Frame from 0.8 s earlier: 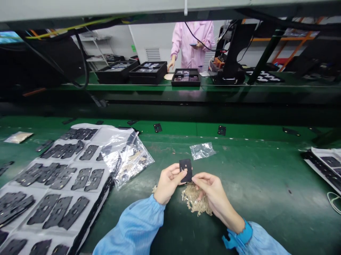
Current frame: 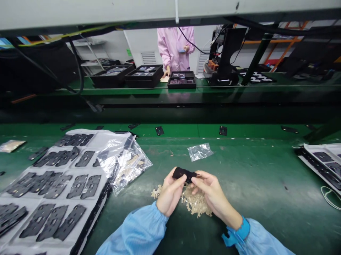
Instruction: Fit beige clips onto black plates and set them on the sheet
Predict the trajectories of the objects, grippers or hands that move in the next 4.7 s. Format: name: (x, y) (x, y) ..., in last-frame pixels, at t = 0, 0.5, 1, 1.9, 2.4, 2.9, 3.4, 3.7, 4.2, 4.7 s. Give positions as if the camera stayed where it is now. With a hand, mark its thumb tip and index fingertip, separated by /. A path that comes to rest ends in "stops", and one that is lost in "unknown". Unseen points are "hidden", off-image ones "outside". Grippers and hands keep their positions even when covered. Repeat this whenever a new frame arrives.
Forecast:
black plate: (185, 175) (188, 182) (191, 180) (196, 129) (207, 132) stops
black plate: (133, 126) (133, 126) (133, 126) (141, 122) (155, 121) (194, 166) (148, 179) (150, 187) (156, 180) (156, 188)
left hand: (186, 175)/(185, 173) (190, 180)/(193, 181) (189, 181)/(193, 182) (150, 124)/(149, 122) (156, 123)/(157, 122) (181, 171)/(189, 154) (162, 175)/(166, 175) (161, 182)/(160, 183) (166, 179)/(164, 182) (171, 179)/(171, 177)
right hand: (192, 179)/(191, 177) (194, 182)/(188, 185) (198, 184)/(190, 185) (200, 132)/(197, 135) (205, 134)/(202, 134) (199, 162)/(196, 157) (196, 178)/(188, 167) (196, 176)/(189, 175) (196, 178)/(190, 178) (183, 186)/(181, 183)

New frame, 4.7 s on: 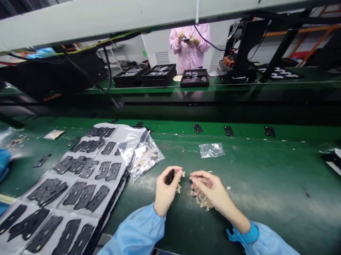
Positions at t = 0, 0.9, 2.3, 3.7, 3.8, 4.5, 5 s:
black plate: (169, 176) (196, 173) (191, 169) (197, 176) (197, 177) (200, 179) (198, 179)
small beige clip: (183, 174) (207, 172) (201, 169) (206, 175) (205, 175) (214, 168) (206, 174)
left hand: (182, 171)/(182, 171) (207, 175)/(206, 178) (199, 172)/(200, 175) (204, 177)/(207, 177) (203, 177)/(206, 178) (206, 182)/(205, 183) (205, 179)/(210, 176)
right hand: (194, 179)/(191, 176) (209, 170)/(209, 169) (218, 179)/(210, 180) (207, 176)/(206, 177) (205, 177)/(204, 179) (216, 168)/(216, 169) (206, 175)/(207, 176)

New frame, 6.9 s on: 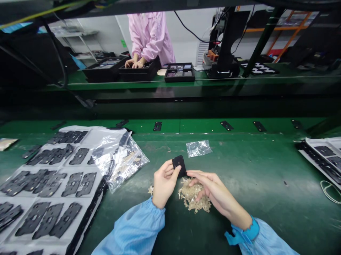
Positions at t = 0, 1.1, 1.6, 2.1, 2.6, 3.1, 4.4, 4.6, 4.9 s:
black plate: (180, 166) (179, 167) (180, 169) (183, 173) (183, 173) (183, 173) (183, 179) (187, 179) (190, 179)
left hand: (182, 167)/(179, 160) (182, 166)/(180, 160) (183, 168)/(182, 161) (187, 171)/(185, 166) (187, 173)/(186, 166) (186, 172)/(185, 166) (187, 176)/(189, 175) (188, 178)/(190, 179) (189, 180)/(192, 180)
right hand: (195, 174)/(187, 173) (197, 171)/(191, 174) (198, 171)/(193, 174) (191, 178)/(192, 180) (190, 179)/(191, 182) (188, 182)/(191, 181) (192, 178)/(189, 180) (196, 178)/(189, 180) (201, 181)/(190, 181)

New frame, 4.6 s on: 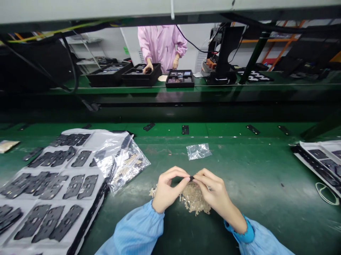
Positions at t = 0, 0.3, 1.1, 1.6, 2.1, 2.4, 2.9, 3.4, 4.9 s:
black plate: (189, 178) (192, 179) (198, 182) (218, 154) (235, 130) stops
black plate: (149, 127) (149, 127) (149, 127) (157, 125) (186, 146) (196, 169) (140, 187) (150, 188) (149, 193)
left hand: (189, 179)/(192, 180) (190, 181)/(193, 181) (194, 187)/(203, 174) (158, 125)/(155, 122) (174, 144)/(180, 144) (185, 172)/(189, 154) (155, 182)/(158, 182) (160, 187)/(156, 190) (162, 186)/(163, 184)

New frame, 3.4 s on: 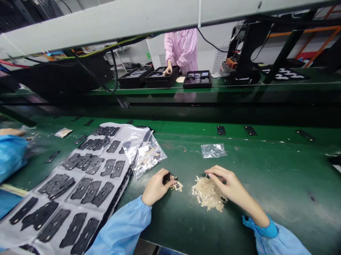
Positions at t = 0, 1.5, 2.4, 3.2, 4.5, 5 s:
black plate: (167, 178) (167, 179) (208, 172) (204, 171) (198, 166) (201, 169)
small beige clip: hidden (176, 173) (212, 173) (209, 173) (206, 170) (208, 173)
left hand: (175, 179)/(171, 181) (177, 177)/(178, 176) (216, 178)/(213, 177) (209, 176)/(208, 180) (207, 170)/(204, 172) (210, 174)/(208, 175)
right hand: (210, 174)/(202, 173) (202, 180)/(199, 181) (215, 174)/(215, 172) (213, 176)/(210, 180) (216, 184)/(210, 187) (210, 173)/(210, 175)

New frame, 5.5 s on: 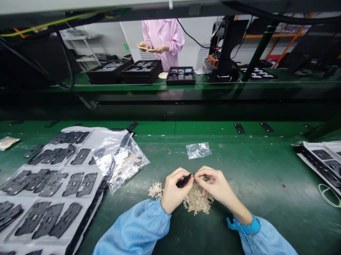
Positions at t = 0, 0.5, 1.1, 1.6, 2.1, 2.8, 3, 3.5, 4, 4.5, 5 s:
black plate: (183, 181) (183, 179) (182, 183) (184, 184) (181, 178) (174, 174) (179, 168) (182, 167) (181, 168) (182, 168) (185, 171)
small beige clip: (193, 176) (205, 166) (195, 174) (192, 174) (194, 177) (192, 175) (188, 175) hidden hidden hidden hidden
left hand: (192, 178)/(193, 180) (188, 179)/(192, 180) (190, 179)/(194, 178) (190, 181)/(196, 173) (192, 177)/(194, 180) (177, 168)/(178, 167) (180, 166)/(180, 161) (183, 167)/(182, 162) (183, 168)/(182, 163) (183, 168)/(183, 163) (187, 170)/(187, 165)
right hand: (194, 178)/(193, 181) (206, 167)/(206, 168) (197, 173)/(198, 176) (193, 178)/(191, 174) (196, 178)/(195, 179) (198, 175)/(195, 176) (198, 177)/(192, 177) (198, 175)/(191, 174) (199, 175)/(191, 175) (199, 172)/(194, 175) (194, 177)/(193, 178)

